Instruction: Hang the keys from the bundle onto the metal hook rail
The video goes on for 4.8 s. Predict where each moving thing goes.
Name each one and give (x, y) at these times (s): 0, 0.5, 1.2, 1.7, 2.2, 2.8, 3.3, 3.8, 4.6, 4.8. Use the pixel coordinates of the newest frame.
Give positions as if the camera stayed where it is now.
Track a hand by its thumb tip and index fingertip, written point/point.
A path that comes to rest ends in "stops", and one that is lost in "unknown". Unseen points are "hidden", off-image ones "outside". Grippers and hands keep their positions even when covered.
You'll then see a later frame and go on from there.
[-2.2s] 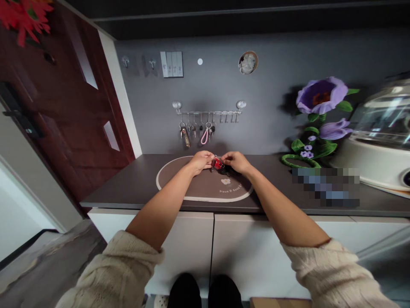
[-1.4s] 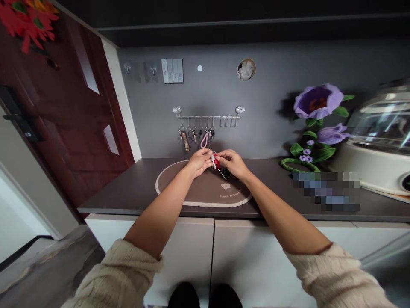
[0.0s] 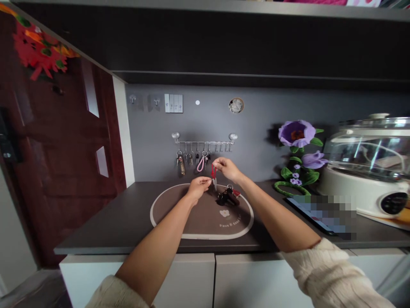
keys with red strap: (214, 175) (215, 159) stops
left hand: (213, 181)/(212, 180) (208, 179)/(208, 180) (208, 180)/(208, 181) (208, 180)/(207, 181) (207, 181)/(207, 181) (210, 190)/(210, 188) (212, 193)/(212, 190) (212, 192)/(212, 190) (216, 186)/(216, 186) (216, 184)/(215, 185)
right hand: (213, 164)/(215, 166) (218, 149)/(216, 150) unknown

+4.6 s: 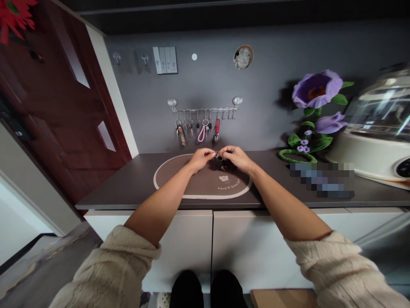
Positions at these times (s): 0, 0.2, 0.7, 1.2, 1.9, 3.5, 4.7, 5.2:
bunch of black keys: (220, 160) (220, 158) (216, 155) (216, 152) (225, 134) hidden (224, 132) (224, 132)
left hand: (217, 154)/(217, 155) (217, 152)/(217, 154) (215, 148)/(215, 149) (214, 145)/(214, 146) (211, 138)/(211, 140) (214, 147)/(214, 149) (219, 157)/(220, 157) (218, 158)/(219, 158)
right hand: (221, 154)/(219, 155) (222, 151)/(220, 151) (221, 150)/(219, 150) (220, 146)/(220, 147) (226, 127)/(227, 129) unknown

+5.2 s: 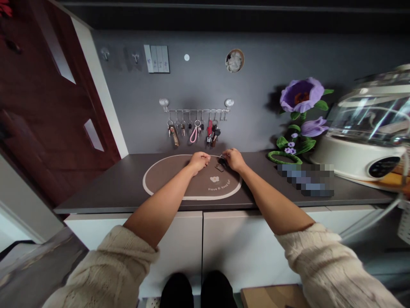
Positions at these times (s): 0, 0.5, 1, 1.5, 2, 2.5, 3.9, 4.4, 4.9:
black key with dark loop: (222, 163) (222, 163) (219, 160) (217, 160) (215, 158) (220, 151) (223, 134) stops
left hand: (210, 159)/(211, 159) (210, 159)/(211, 158) (214, 156)/(214, 155) (218, 155)/(218, 155) (215, 151)/(214, 151) (212, 149)/(212, 150) (211, 151)/(212, 152) (212, 151)/(212, 153) (213, 157)/(214, 156)
right hand: (226, 156)/(221, 155) (225, 158)/(221, 157) (220, 155)/(219, 154) (219, 152)/(220, 149) (218, 151)/(218, 152) (223, 139)/(224, 142) (225, 123)/(226, 125) (226, 130)/(226, 130) (225, 155)/(224, 155)

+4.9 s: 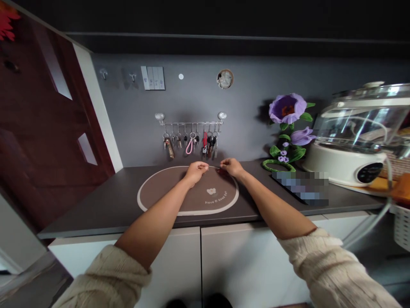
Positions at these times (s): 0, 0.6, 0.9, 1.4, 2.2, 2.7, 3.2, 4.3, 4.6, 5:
key with red tag: (223, 168) (219, 171) (219, 171) (216, 169) (219, 158) (225, 141) (223, 136) (221, 140) stops
left hand: (209, 168)/(209, 167) (208, 170)/(209, 169) (208, 170)/(209, 169) (208, 168)/(209, 167) (208, 164)/(208, 165) (207, 165)/(208, 166) (207, 162)/(208, 163) (203, 161)/(204, 161) (198, 160)/(195, 154) (179, 179)/(160, 145)
right hand: (221, 166)/(220, 166) (220, 169)/(219, 171) (219, 169)/(218, 171) (215, 164)/(216, 168) (222, 152)/(221, 154) (226, 136)/(225, 136) (225, 131)/(223, 132) (223, 141)/(223, 140) (219, 150)/(220, 145) (207, 172)/(223, 145)

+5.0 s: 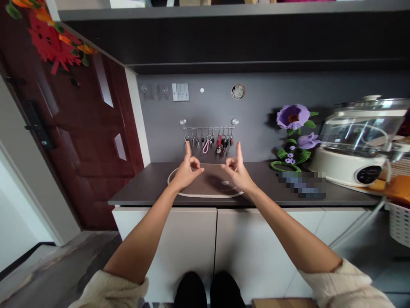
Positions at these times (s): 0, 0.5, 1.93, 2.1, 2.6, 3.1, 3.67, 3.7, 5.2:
keys with red strap: (219, 144) (219, 144) (224, 127) (225, 136) (220, 173) stops
bunch of black keys: (224, 145) (224, 145) (228, 127) (229, 140) (220, 170) stops
black key with dark loop: (227, 146) (227, 146) (226, 134) (229, 146) hidden hidden hidden hidden hidden
key with red tag: (232, 142) (232, 142) (233, 122) (234, 130) (228, 167) stops
keys with brown fob: (188, 144) (188, 144) (203, 127) (200, 143) (190, 173) (186, 171) stops
keys with pink loop: (207, 145) (207, 145) (207, 145) (207, 145) (207, 145) (207, 154) (207, 166) (204, 167) hidden
small silver keys: (196, 142) (196, 142) hidden hidden (194, 169) (194, 170) (194, 170) (194, 170) hidden
small black-headed key: (202, 141) (202, 141) (205, 124) (205, 141) (196, 171) (197, 170) (197, 170) (197, 170) hidden
left hand: (204, 170)/(189, 145) (194, 155)/(183, 142) (203, 124)/(201, 121) (203, 139)/(201, 137) (195, 167)/(192, 167) (192, 166)/(186, 170) (188, 164)/(185, 164) (189, 163)/(185, 162) (181, 159)/(182, 159)
right hand: (224, 166)/(237, 146) (229, 153)/(236, 141) (225, 121)/(235, 117) (222, 133)/(230, 128) (212, 158)/(220, 154) unknown

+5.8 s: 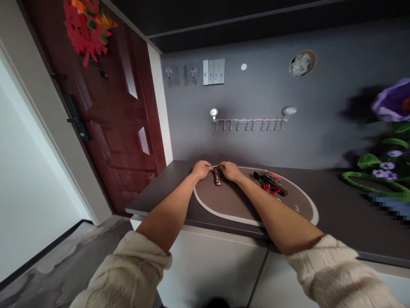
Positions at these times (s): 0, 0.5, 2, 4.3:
left hand: (211, 168)/(213, 169) (212, 170)/(215, 170) (213, 155)/(214, 158) (206, 154)/(209, 156)
right hand: (220, 167)/(217, 167) (218, 168)/(216, 170) (218, 156)/(217, 157) unknown

